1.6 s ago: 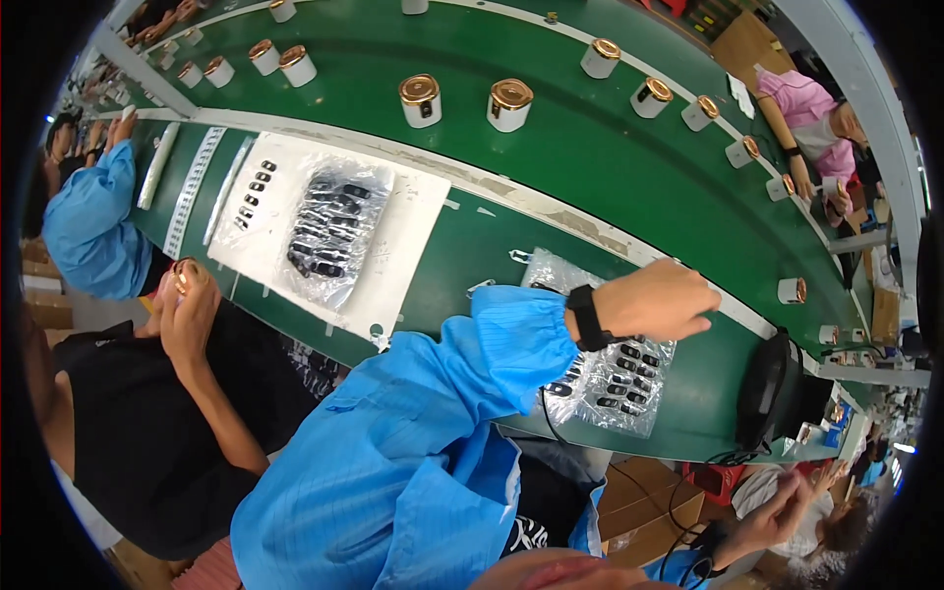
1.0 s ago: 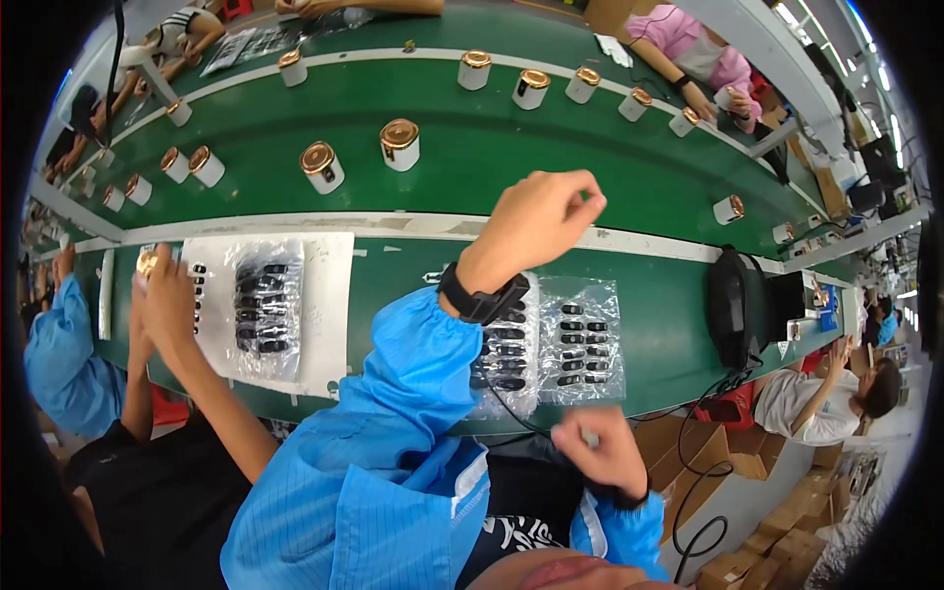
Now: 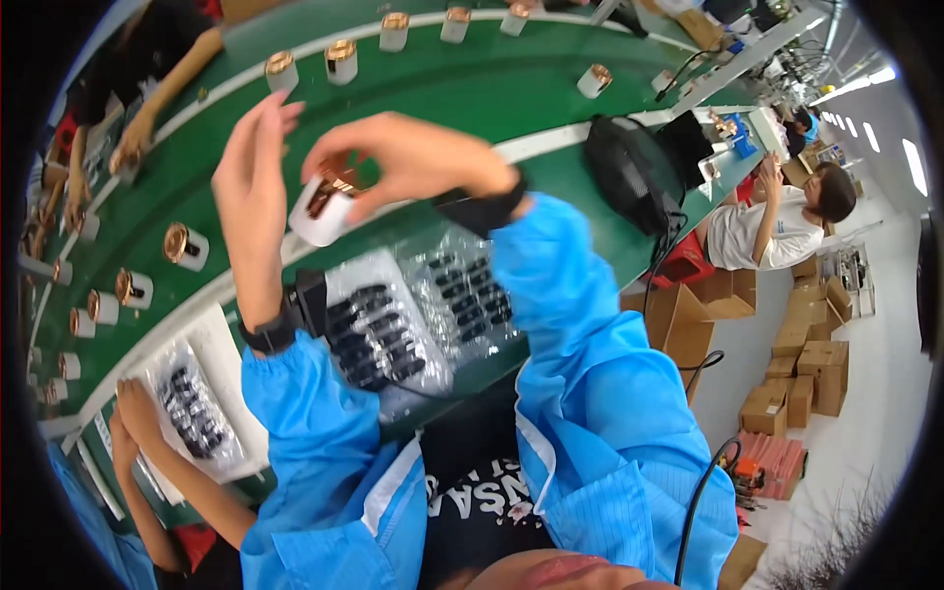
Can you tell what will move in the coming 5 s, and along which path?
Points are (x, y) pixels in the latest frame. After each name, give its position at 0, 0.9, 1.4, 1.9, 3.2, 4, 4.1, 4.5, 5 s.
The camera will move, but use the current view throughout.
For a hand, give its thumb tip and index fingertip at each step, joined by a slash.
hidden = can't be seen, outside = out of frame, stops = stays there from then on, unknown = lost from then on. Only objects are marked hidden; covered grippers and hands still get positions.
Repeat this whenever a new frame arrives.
white device with gold top: (326, 202) (428, 215) (445, 214) (384, 157) (376, 179) (386, 185) (390, 185) (393, 148) (402, 150)
small black oval panel: hidden (439, 261) hidden hidden (388, 158) (391, 174) (395, 175) (410, 140) (414, 145)
left hand: (263, 104)/(290, 98) (433, 154)/(449, 169) (450, 158)/(463, 186) (333, 105)/(387, 103) (326, 111)/(386, 110) (340, 110)/(388, 107) (343, 113)/(388, 109) (398, 127)/(392, 106) (409, 140)/(392, 105)
right hand: (359, 224)/(315, 181) (459, 259)/(452, 247) (471, 259)/(465, 246) (433, 162)/(428, 158) (397, 146)/(384, 132) (400, 149)/(390, 127) (399, 143)/(384, 110) (412, 117)/(390, 100) (414, 119)/(399, 98)

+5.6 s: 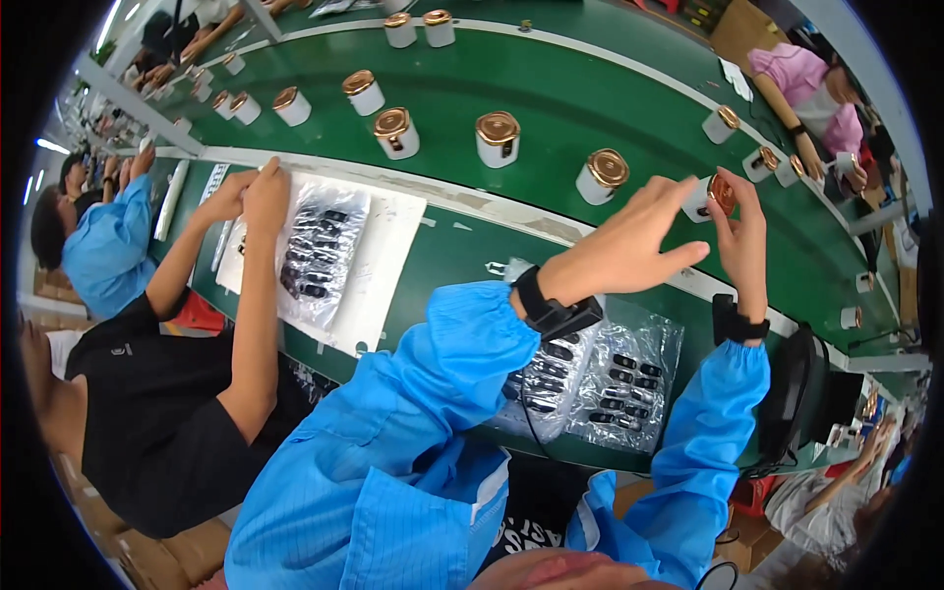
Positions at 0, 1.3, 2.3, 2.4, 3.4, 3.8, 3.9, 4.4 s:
white device with gold top: (706, 196) (735, 209) stops
left hand: (699, 247)/(692, 171) (710, 374)/(718, 367) (662, 333)/(676, 307) (659, 334)/(673, 307) (631, 304)/(640, 301) stops
right hand: (723, 204)/(725, 172) (719, 348)/(711, 338) (670, 316)/(662, 303) (669, 316)/(659, 303) (680, 312)/(662, 296) unknown

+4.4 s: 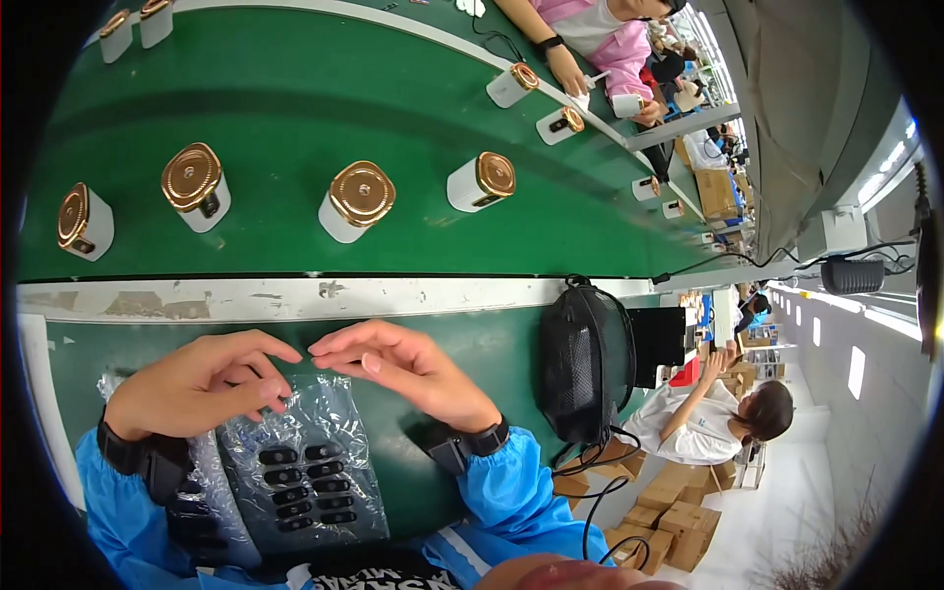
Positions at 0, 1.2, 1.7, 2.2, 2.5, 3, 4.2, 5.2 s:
white device with gold top: (356, 202) (356, 202) (356, 202) (356, 202) (356, 202) (356, 202) (510, 218) (581, 268)
white device with gold top: (196, 186) (196, 186) (196, 186) (196, 186) (196, 186) (196, 186) (196, 186) (418, 208)
right hand: (363, 361)/(328, 345) (359, 399)/(349, 371) (364, 384)/(340, 363) (374, 359)/(356, 350) (380, 353)/(364, 348) (382, 343)/(365, 337) (495, 171)/(512, 183) (397, 197)/(444, 169)

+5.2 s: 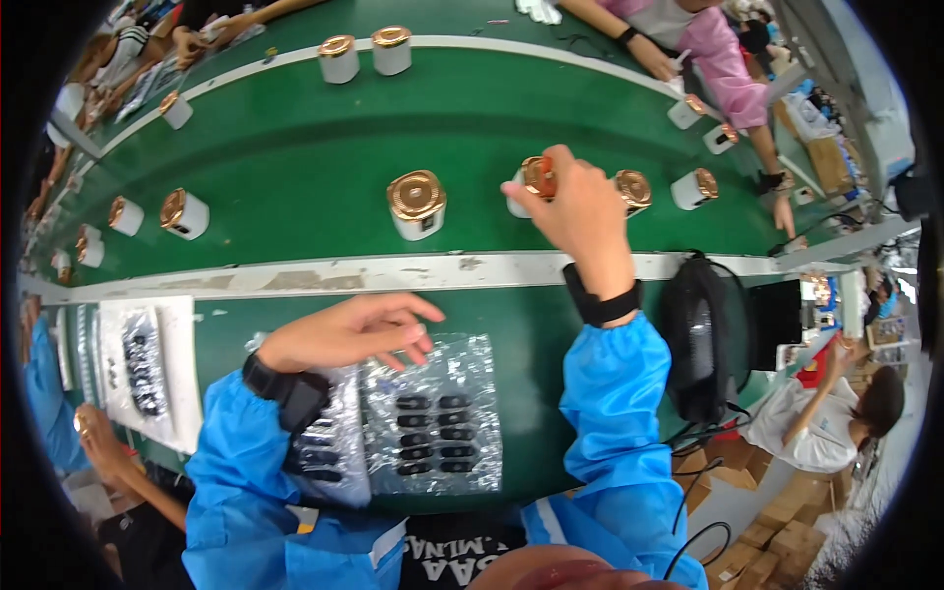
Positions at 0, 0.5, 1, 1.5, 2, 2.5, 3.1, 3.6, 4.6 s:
white device with gold top: (531, 186) (646, 205) stops
white device with gold top: (416, 204) (416, 204) (457, 189) (563, 203) stops
left hand: (421, 333)/(446, 324) (419, 330)/(443, 322) (420, 332)/(444, 323) (420, 332)/(441, 320) (420, 315)/(432, 319) (384, 261)/(397, 305) (388, 260)/(390, 311) (386, 262)/(386, 312) (391, 270)/(392, 312)
right hand: (520, 187)/(557, 161) (428, 226)/(445, 169) (448, 209)/(477, 162) (425, 203)/(453, 163) (391, 274)/(406, 284) (372, 269)/(369, 286) (375, 263)/(365, 296) (376, 267)/(373, 317) (379, 273)/(376, 316)

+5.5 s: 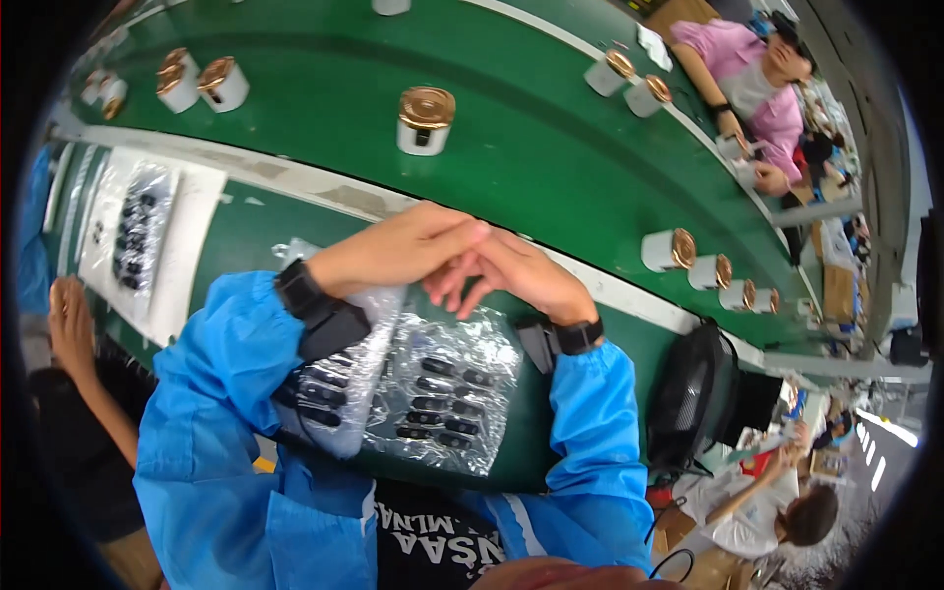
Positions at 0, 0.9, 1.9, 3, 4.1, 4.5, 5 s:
left hand: (486, 229)/(463, 271) (472, 225)/(453, 272) (454, 219)/(437, 266) (427, 200)/(411, 250) (418, 210)/(400, 255) (414, 203)/(395, 253) (421, 199)/(410, 254)
right hand: (472, 226)/(444, 270) (461, 225)/(431, 262) (444, 219)/(415, 254) (412, 209)/(393, 248) (408, 207)/(393, 251) (400, 206)/(384, 250) (412, 205)/(389, 241)

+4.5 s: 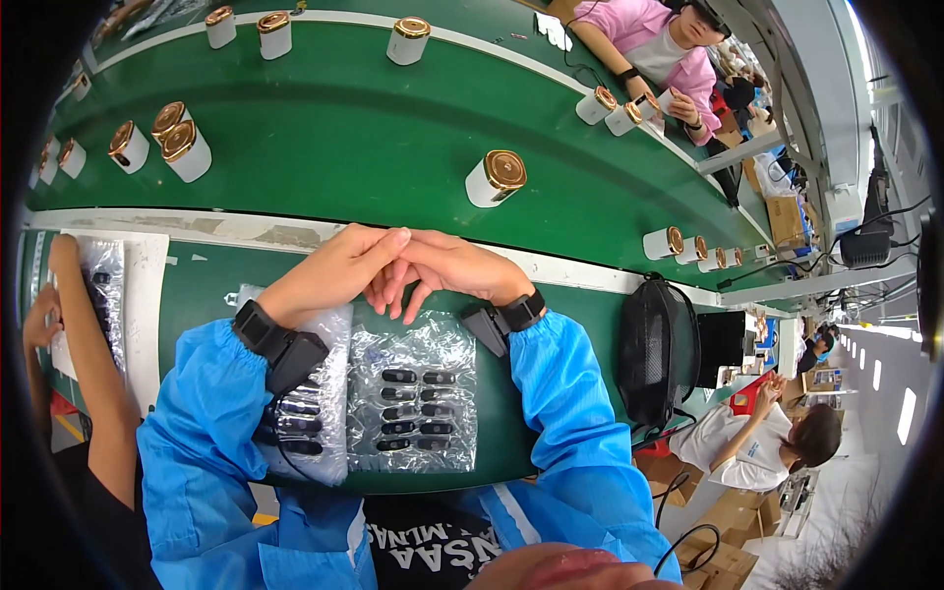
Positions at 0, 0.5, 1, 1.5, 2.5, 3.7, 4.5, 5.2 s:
white device with gold top: (186, 150) (186, 150) (186, 150) (186, 150) (186, 150) (264, 185) (387, 321) (397, 316)
left hand: (405, 233)/(394, 284) (412, 228)/(409, 282) (399, 239)/(391, 288) (398, 233)/(394, 287) (415, 211)/(421, 251) (414, 220)/(432, 238) (440, 255)/(451, 286) (442, 259)/(448, 288)
right hand: (391, 238)/(381, 284) (401, 235)/(383, 273) (384, 244)/(367, 276) (384, 245)/(364, 271) (431, 202)/(418, 229) (344, 189)/(307, 134) (447, 368)/(446, 357) (445, 379)/(443, 368)

